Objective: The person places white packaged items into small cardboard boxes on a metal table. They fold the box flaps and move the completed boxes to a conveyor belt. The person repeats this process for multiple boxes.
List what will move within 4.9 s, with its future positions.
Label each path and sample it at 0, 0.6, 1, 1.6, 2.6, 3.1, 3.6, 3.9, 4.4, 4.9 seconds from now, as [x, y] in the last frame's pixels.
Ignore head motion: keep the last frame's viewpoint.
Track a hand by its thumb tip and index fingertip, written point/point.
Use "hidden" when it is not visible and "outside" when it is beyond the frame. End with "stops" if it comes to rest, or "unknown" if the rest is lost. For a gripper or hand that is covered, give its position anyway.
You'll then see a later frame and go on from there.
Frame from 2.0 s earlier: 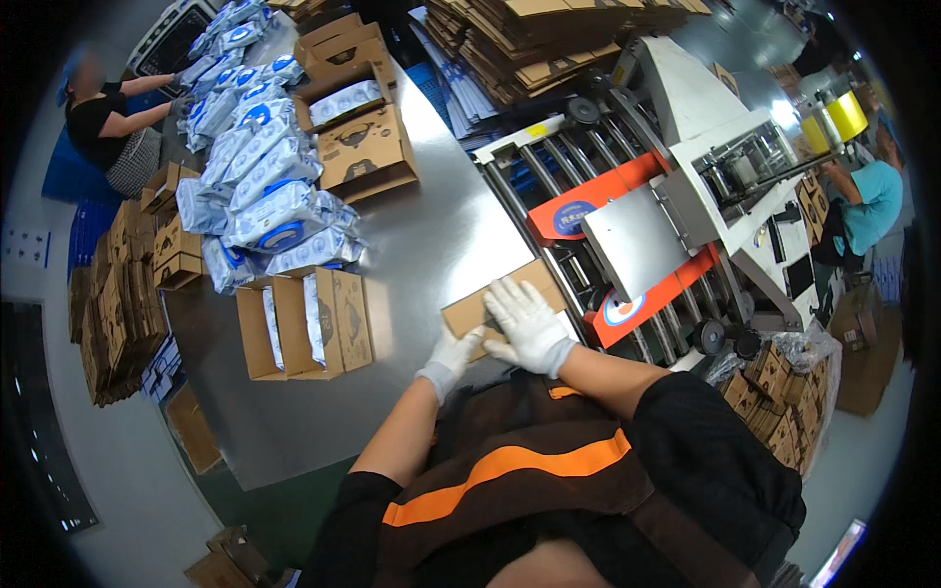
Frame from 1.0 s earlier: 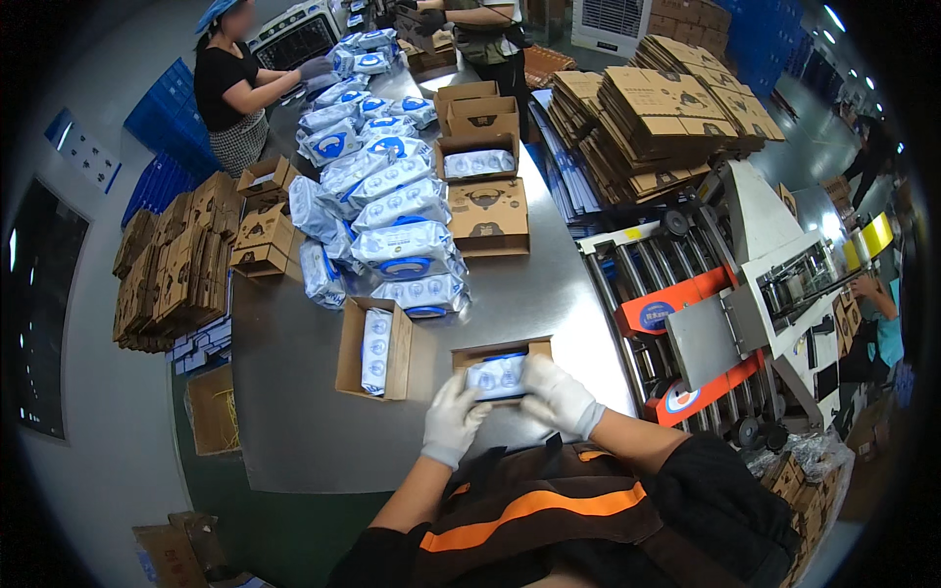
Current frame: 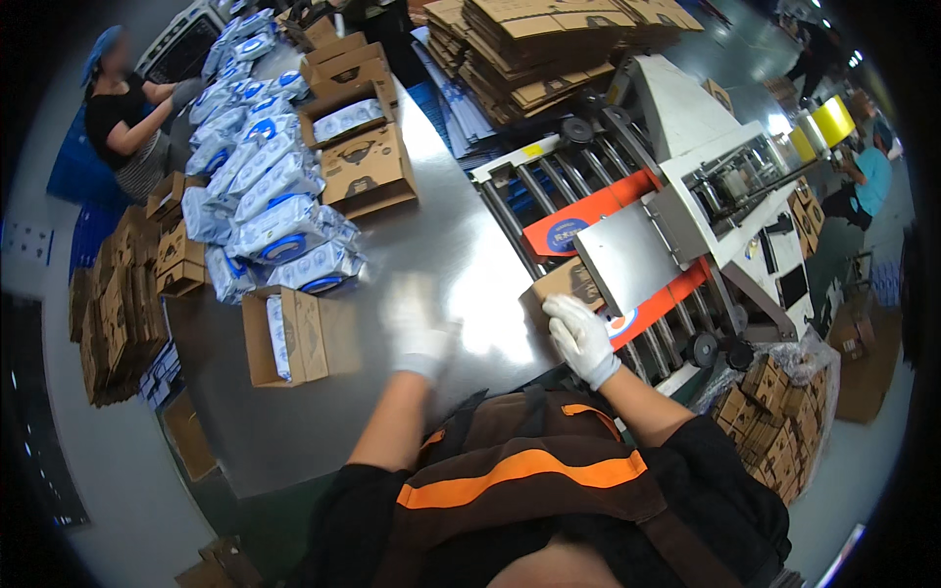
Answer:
small printed cardboard box: [287, 335] [384, 373] [370, 363] [547, 279] hidden hidden hidden hidden hidden hidden
small printed cardboard box: [368, 169] [368, 169] [368, 169] [368, 169] [445, 229] [462, 356] [417, 386] [416, 383] [500, 340] [571, 294]
left hand: [448, 324]/[412, 297] [398, 404]/[371, 376] [377, 361]/[345, 344] [540, 313]/[520, 287] [418, 218]/[399, 194] [449, 299]/[438, 308] [404, 418]/[375, 380] [415, 394]/[405, 388] [481, 354]/[465, 342] [539, 284]/[531, 277]
right hand: [552, 322]/[548, 308] [412, 380]/[411, 339] [376, 356]/[371, 329] [532, 291]/[528, 267] [505, 272]/[502, 256] [525, 325]/[532, 327] [448, 394]/[461, 390] [420, 381]/[422, 365] [498, 347]/[493, 309] [552, 130]/[558, 102]

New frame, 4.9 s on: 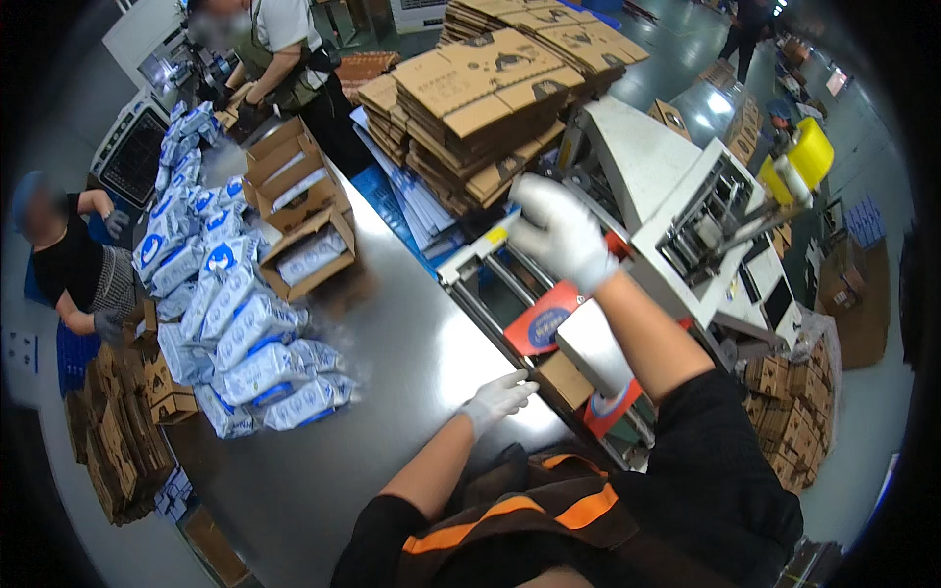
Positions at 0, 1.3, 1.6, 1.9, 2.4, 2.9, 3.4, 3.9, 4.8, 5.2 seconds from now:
small printed cardboard box: hidden [425, 434] [439, 447] [430, 465] [383, 469] [396, 451] [354, 471] [249, 432] [235, 445] [235, 445]
small printed cardboard box: hidden hidden hidden hidden hidden hidden hidden hidden [371, 314] [338, 510]
white and blue wipes pack: [265, 372] [265, 372] [265, 372] [265, 372] [265, 372] [255, 485] [333, 493] [292, 478] [223, 446] [223, 446]
left hand: [531, 379]/[521, 367] [359, 467]/[360, 461] [412, 460]/[384, 449] [358, 488]/[333, 471] [320, 502]/[302, 482] [328, 486]/[309, 469] [296, 504]/[284, 485] [195, 387]/[176, 375] [384, 424]/[372, 403] [364, 563]/[354, 560]
right hand: [524, 234]/[526, 200] [439, 416]/[441, 364] [465, 444]/[449, 448] [417, 449]/[424, 449] [306, 478]/[294, 454] [285, 500]/[245, 453] [340, 492]/[320, 476] [557, 102]/[581, 87] [486, 323]/[499, 289] [393, 491]/[386, 465]

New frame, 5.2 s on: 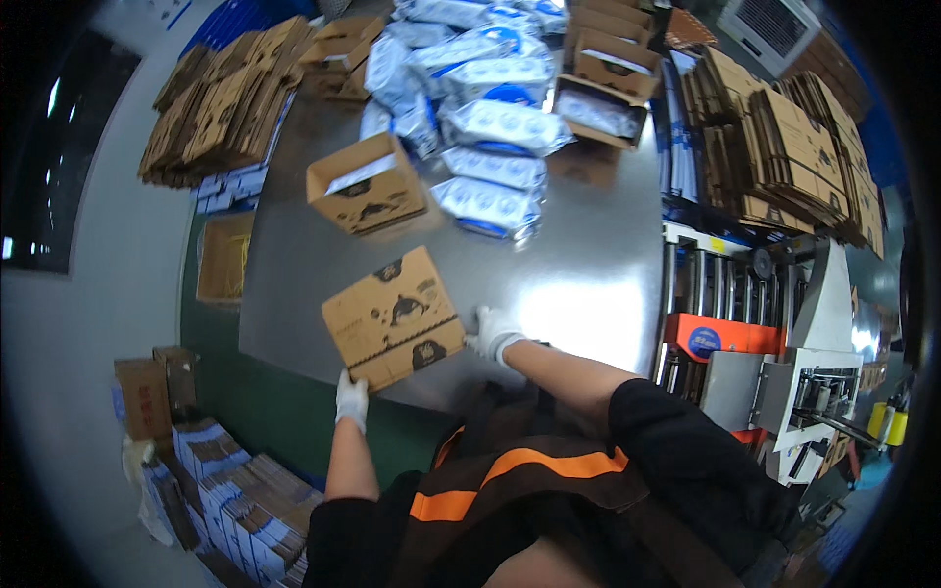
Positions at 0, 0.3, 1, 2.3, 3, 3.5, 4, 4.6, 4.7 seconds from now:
small printed cardboard box: [394, 316] [385, 314] [389, 325] [540, 368] [519, 311] [522, 321] [610, 334] [648, 288] [648, 288]
white and blue wipes pack: [506, 126] [506, 126] [506, 126] [506, 126] [506, 126] [491, 142] [595, 335] [655, 290] [655, 290]
left hand: [362, 378]/[353, 367] [352, 343]/[338, 344] [364, 343]/[329, 333] [538, 357]/[507, 338] [471, 274]/[463, 247] [469, 296]/[475, 265] [571, 336]/[573, 293] [343, 335]/[332, 338] [348, 335]/[338, 339]
right hand: [467, 343]/[479, 318] [440, 335]/[450, 300] [444, 340]/[448, 329] [579, 385]/[576, 369] [533, 368]/[538, 353] [483, 156]/[516, 103] [594, 358]/[585, 306] [446, 343]/[455, 316] [434, 341]/[444, 317]

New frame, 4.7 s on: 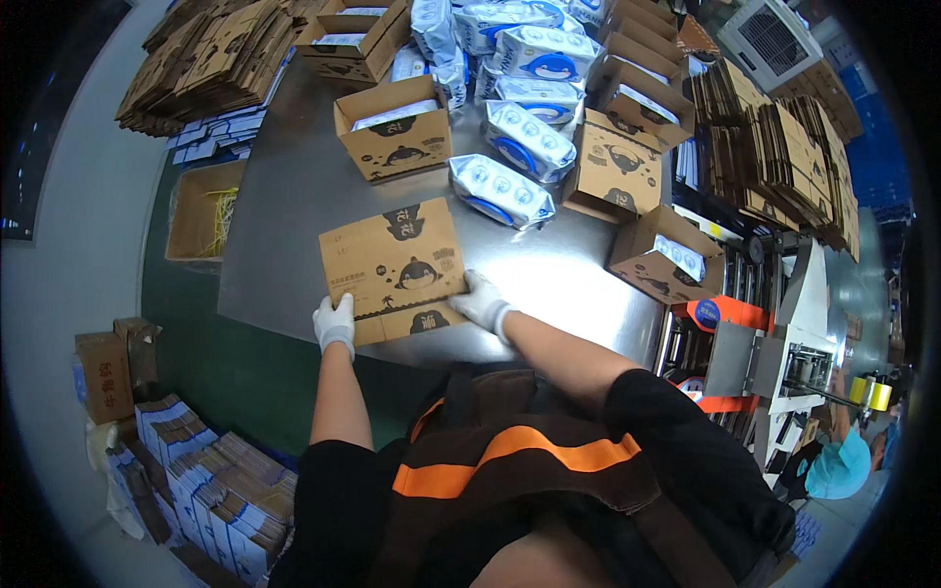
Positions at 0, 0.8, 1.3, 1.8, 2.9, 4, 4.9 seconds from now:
small printed cardboard box: [394, 272] [438, 257] [408, 261] [470, 328] [493, 329] [549, 313] [658, 303]
small printed cardboard box: hidden [408, 256] [408, 256] [408, 256] [408, 256] [408, 256] [389, 249]
white and blue wipes pack: [501, 191] [501, 191] [501, 191] [501, 191] [501, 191] [560, 310] [666, 304]
left hand: [349, 295]/[334, 299] [464, 355]/[423, 290] [401, 340]/[371, 301] [399, 379]/[406, 360] [430, 311]/[406, 277] [511, 278]/[521, 271] [369, 288]/[332, 292]
right hand: [451, 300]/[458, 276] [503, 274]/[501, 289] [454, 249]/[464, 247] [566, 239]/[576, 204] [534, 290]/[517, 290] [579, 339]/[579, 276] [543, 290]/[553, 246]

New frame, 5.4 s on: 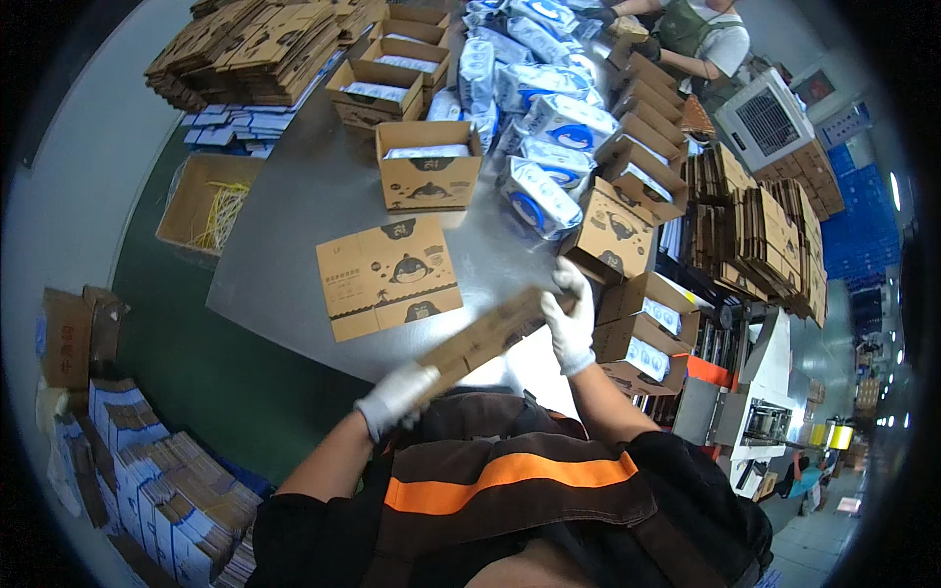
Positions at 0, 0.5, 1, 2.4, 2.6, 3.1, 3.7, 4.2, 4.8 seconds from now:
small printed cardboard box: [482, 338] [500, 354] [503, 369] [522, 344] [520, 331] [504, 287] [443, 211] stops
small printed cardboard box: [390, 276] [390, 276] [390, 276] [390, 276] [390, 276] [408, 241] [344, 317] [485, 355] [498, 364]
white and blue wipes pack: [540, 197] [540, 197] [540, 197] [505, 343] [516, 335] [502, 290] [441, 209] [442, 217] [442, 217]
left hand: [433, 364]/[430, 363] [446, 339]/[446, 330] [486, 335]/[467, 310] [476, 310]/[484, 302] [446, 287]/[433, 280] [367, 264]/[349, 267] [322, 370]/[315, 353] [404, 341]/[414, 347] [439, 339]/[440, 325]
right hand: [534, 294]/[550, 278] [537, 328]/[565, 289] [529, 324]/[515, 333] [522, 367]/[512, 318] [524, 383]/[521, 345] [537, 307]/[533, 307] [475, 262]/[482, 220] [546, 369]/[545, 300] [527, 344]/[544, 298]

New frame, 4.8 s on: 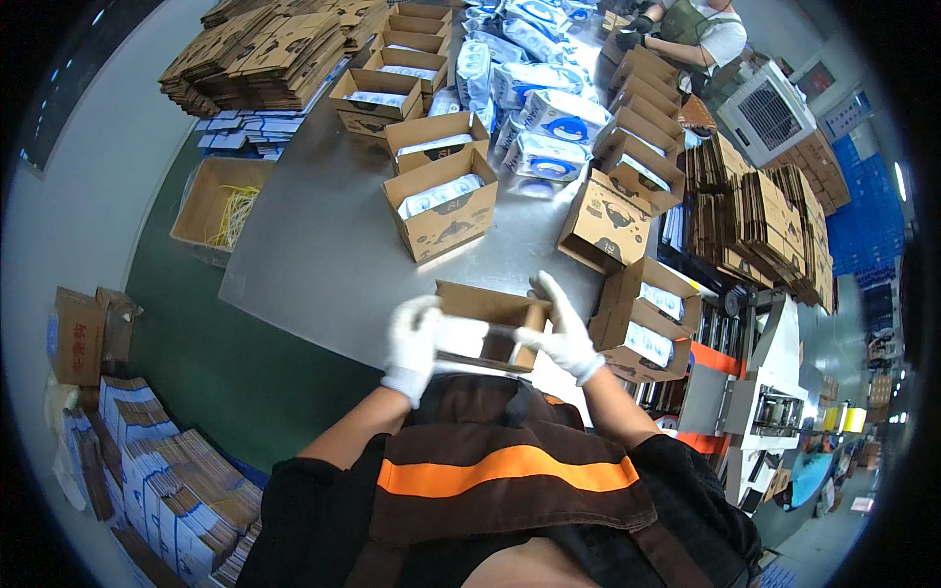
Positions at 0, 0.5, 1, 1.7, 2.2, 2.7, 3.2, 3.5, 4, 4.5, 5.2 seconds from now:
small printed cardboard box: [651, 294] [651, 294] [651, 294] [651, 294] [651, 294] [651, 294] [651, 294] [651, 294] [651, 294] [651, 294] [652, 369]
small printed cardboard box: [641, 341] [641, 341] [641, 341] [641, 341] [641, 341] [641, 341] [641, 341] [624, 382] [605, 389] [624, 385] hidden
small printed cardboard box: [485, 326] [448, 338] [470, 335] [489, 335] [491, 318] [488, 343] [431, 268] [449, 266] stops
white and blue wipes pack: [660, 300] [660, 300] [660, 300] [660, 300] [660, 300] [660, 300] [660, 300] [660, 300] [660, 300] [660, 300] [622, 366]
white and blue wipes pack: [648, 344] [648, 344] [648, 344] [648, 344] [648, 344] [648, 344] [648, 344] [628, 380] [616, 381] hidden hidden
white and blue wipes pack: [547, 157] [547, 157] [547, 157] [509, 180] [500, 318] [496, 339] [431, 265] [435, 251] stops
left hand: [437, 321]/[438, 307] [415, 301]/[397, 283] [441, 291]/[445, 295] [456, 297]/[461, 296] [464, 277]/[468, 280] [464, 313]/[461, 306] [369, 265]/[373, 264] [524, 389]/[523, 367] [598, 391]/[589, 377] [609, 407]/[598, 397] [588, 379]/[597, 352]
right hand: [524, 324]/[540, 279] [494, 303]/[484, 306] [491, 339]/[487, 333] [517, 195]/[524, 171] [528, 348]/[517, 295] [526, 354]/[525, 328] [661, 347]/[672, 323] [674, 371]/[681, 376] [641, 394]/[650, 383] [644, 407]/[654, 383] [638, 374]/[647, 376]

